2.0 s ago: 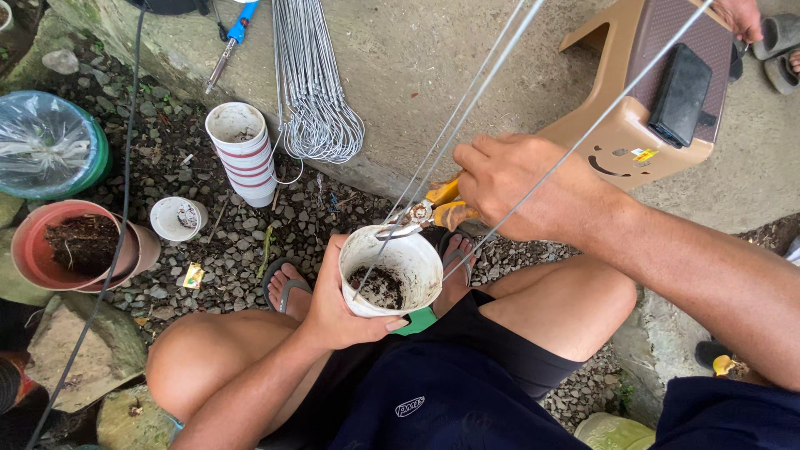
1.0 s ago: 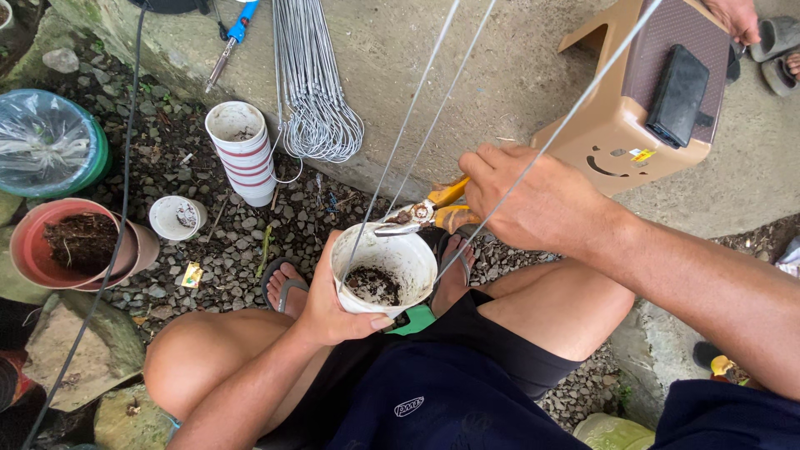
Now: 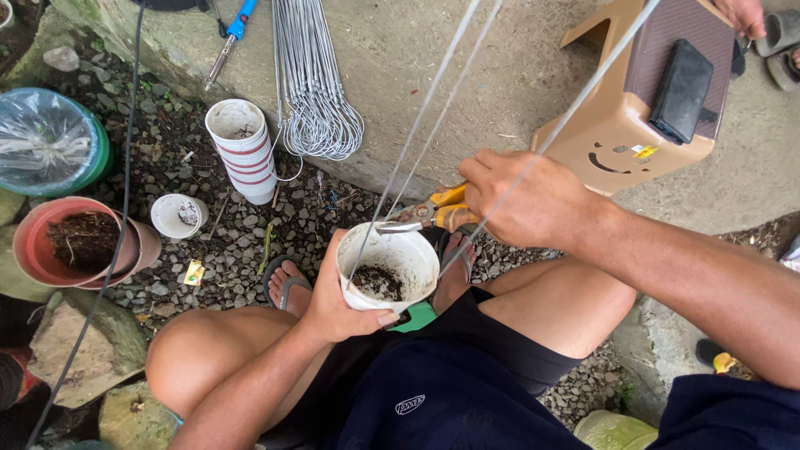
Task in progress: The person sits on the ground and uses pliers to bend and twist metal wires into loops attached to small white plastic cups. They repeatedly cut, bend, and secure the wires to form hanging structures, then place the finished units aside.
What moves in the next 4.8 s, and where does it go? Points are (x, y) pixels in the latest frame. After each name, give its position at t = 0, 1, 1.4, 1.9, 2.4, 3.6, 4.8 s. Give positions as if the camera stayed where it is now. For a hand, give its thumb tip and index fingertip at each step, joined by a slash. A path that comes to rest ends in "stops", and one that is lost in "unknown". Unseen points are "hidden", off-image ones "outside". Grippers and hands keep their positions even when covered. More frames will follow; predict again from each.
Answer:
white plastic pot with wire hanger: (388, 265) (367, 226) (358, 238) (360, 249) (364, 236) (331, 243) (383, 273)
yellow-handled pliers: (438, 210) (431, 172) (425, 232) (443, 242) (438, 250) (433, 217) (388, 193)
left hand: (392, 315)/(377, 237) (376, 280)/(339, 206) (364, 274)/(299, 208) (375, 286)/(326, 208) (393, 286)/(335, 204) (355, 277)/(326, 218) (410, 310)/(375, 249)
right hand: (472, 218)/(490, 201) (406, 193)/(387, 181) (398, 233)/(389, 212) (401, 261)/(408, 228) (396, 261)/(415, 224) (408, 229)/(399, 220) (387, 234)/(384, 216)

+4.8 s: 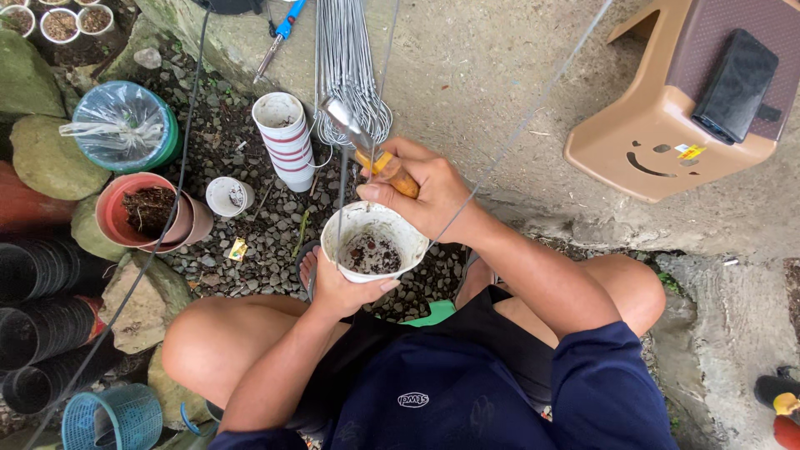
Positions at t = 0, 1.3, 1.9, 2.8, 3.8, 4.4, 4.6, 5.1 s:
white plastic pot with wire hanger: (374, 243) (382, 251) (383, 250) (385, 251) (387, 251) (389, 250) (390, 250) (382, 237)
yellow-handled pliers: (371, 155) (437, 191) (434, 187) (433, 186) (438, 192) (440, 193) (441, 193) (431, 186)
left hand: (395, 281)/(369, 219) (397, 293)/(382, 221) (397, 290)/(382, 218) (396, 294)/(386, 221) (396, 294)/(386, 220) (396, 293)/(390, 220) (397, 293)/(391, 222) (394, 280)/(383, 210)
right hand: (366, 194)/(368, 179) (470, 195)/(459, 181) (461, 195)/(465, 181) (466, 188)/(475, 175) (465, 203)/(460, 164) (466, 204)/(464, 167) (464, 204)/(467, 167) (457, 193)/(469, 164)

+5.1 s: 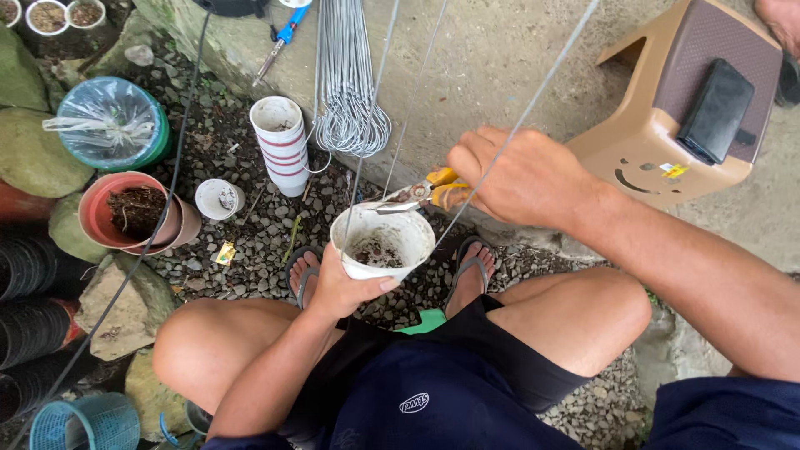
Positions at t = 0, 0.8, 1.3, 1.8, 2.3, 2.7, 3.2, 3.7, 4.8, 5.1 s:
white plastic pot with wire hanger: (382, 240) (330, 253) outside (208, 281) (363, 248) (388, 266) (392, 268) stops
yellow-handled pliers: (432, 190) (457, 210) (446, 227) (439, 218) (491, 252) (492, 195) (441, 207) stops
left hand: (395, 282)/(383, 213) (352, 305)/(308, 223) outside (238, 326)/(178, 264) (377, 294)/(365, 226) (395, 321)/(388, 235) (396, 322)/(391, 234) (399, 323)/(391, 235) (404, 318)/(394, 232) (403, 318)/(395, 235)
right hand: (459, 197)/(471, 169) (467, 225)/(462, 214) (451, 244)/(449, 232) (431, 237)/(440, 228) (495, 272)/(512, 268) (525, 215)/(502, 196) (481, 212)/(461, 194) (484, 211)/(473, 195) (486, 204)/(479, 191) (483, 210)/(477, 196)

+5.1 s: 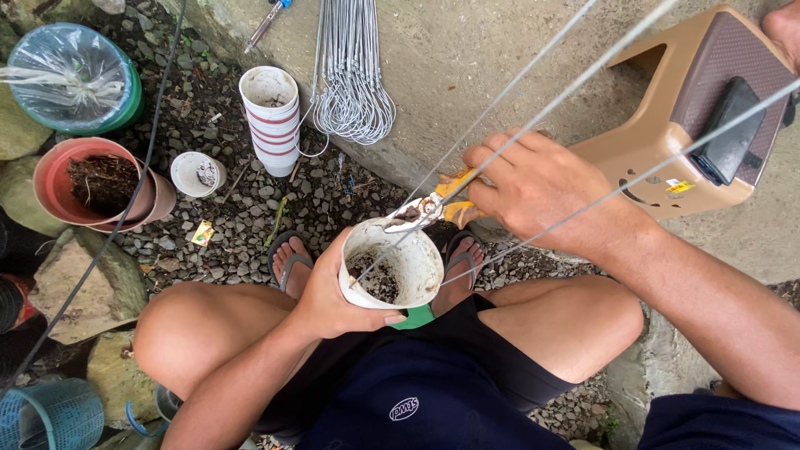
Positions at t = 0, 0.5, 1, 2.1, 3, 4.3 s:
right hand: (492, 213)/(486, 197) (492, 209)/(491, 199) (487, 215)/(492, 200) (474, 216)/(486, 201) (488, 208)/(482, 192) (464, 218)/(480, 182)

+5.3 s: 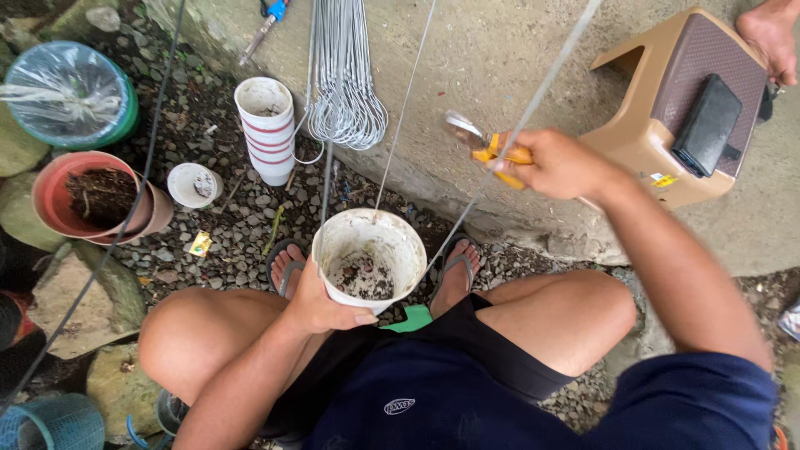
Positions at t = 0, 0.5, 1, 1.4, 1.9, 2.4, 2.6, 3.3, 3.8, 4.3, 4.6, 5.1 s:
white plastic pot with wire hanger: (369, 259) (348, 276) (357, 278) (391, 262) (396, 255) (390, 252) (390, 255) (397, 253) (401, 255) (408, 263) stops
yellow-handled pliers: (489, 150) (485, 145) (504, 137) (501, 137) (501, 137) (501, 137) (501, 137) (497, 135) (510, 141) (481, 210) (476, 205) (464, 211)
left hand: (370, 319)/(362, 226) (329, 332)/(388, 239) (357, 346)/(367, 251) (399, 317)/(392, 231) (411, 303)/(395, 226) (401, 300)/(397, 235) (398, 294)/(399, 241) (405, 301)/(404, 231) (408, 302)/(402, 224) (415, 312)/(413, 236) stops
right hand: (498, 172)/(490, 155) (475, 160)/(489, 153) (489, 147)/(523, 137) (420, 221)/(403, 195) (402, 195)/(396, 193) (399, 192)/(395, 192) (395, 187)/(393, 190) (488, 151)/(514, 130) (507, 165)/(510, 167) (531, 234)/(502, 213) (536, 224)/(499, 198) (521, 230)/(487, 204)

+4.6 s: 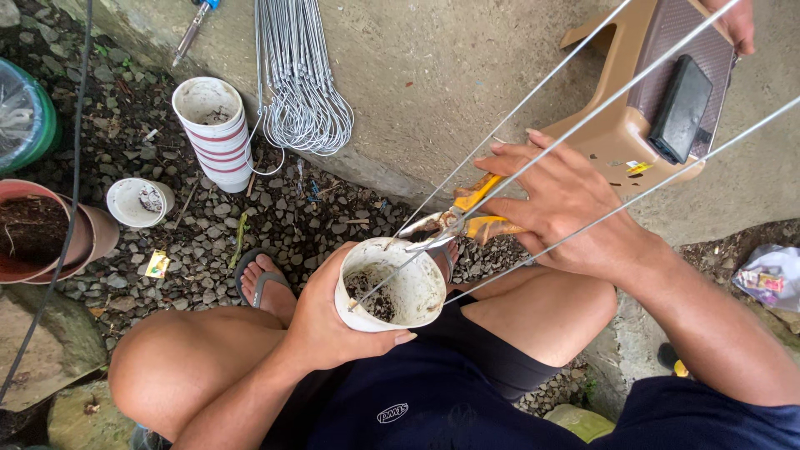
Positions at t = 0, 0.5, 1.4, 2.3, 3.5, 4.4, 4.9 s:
yellow-handled pliers: (461, 219) (449, 226) (447, 227) (449, 225) stops
right hand: (521, 230)/(483, 207) (507, 237)/(470, 213) (497, 230)/(479, 205) (485, 235)/(488, 208) (484, 218)/(474, 189) (494, 223)/(490, 186) (505, 222)/(507, 209)

